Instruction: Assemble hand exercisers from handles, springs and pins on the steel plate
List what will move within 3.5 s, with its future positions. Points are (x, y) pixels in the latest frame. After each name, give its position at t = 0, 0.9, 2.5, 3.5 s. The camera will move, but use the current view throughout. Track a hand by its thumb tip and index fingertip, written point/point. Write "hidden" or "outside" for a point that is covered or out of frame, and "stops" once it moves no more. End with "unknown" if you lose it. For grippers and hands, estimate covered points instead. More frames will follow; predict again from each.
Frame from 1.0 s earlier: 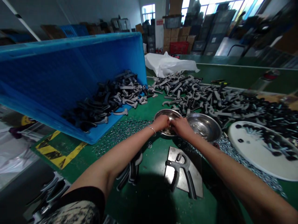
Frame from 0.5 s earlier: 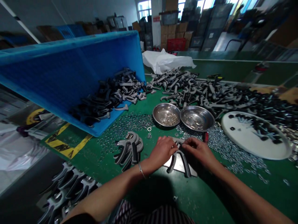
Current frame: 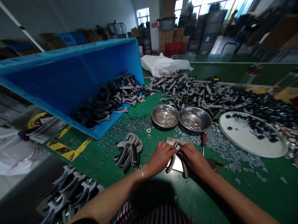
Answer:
wooden-handled claw hammer: (216, 170) (216, 170) hidden (210, 162)
left hand: (176, 155)/(178, 151) (171, 157)/(177, 150) (168, 144)/(168, 143) (181, 138)/(181, 141)
right hand: (179, 152)/(179, 153) (188, 162)/(178, 153) unknown

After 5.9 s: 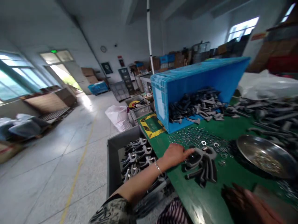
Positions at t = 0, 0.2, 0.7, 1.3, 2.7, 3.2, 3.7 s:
stack of hand exercisers: (201, 169) (202, 165) (207, 165) (206, 178) (199, 208) (205, 220) outside
left hand: (195, 150)/(186, 154) (205, 153)/(197, 158) (207, 173)/(207, 164) (210, 206)/(215, 190) unknown

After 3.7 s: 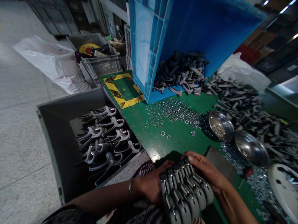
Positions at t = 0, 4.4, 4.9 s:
left hand: (173, 205)/(180, 190) (203, 138)/(206, 138) (219, 151)/(225, 152)
right hand: (189, 157)/(185, 159) outside outside

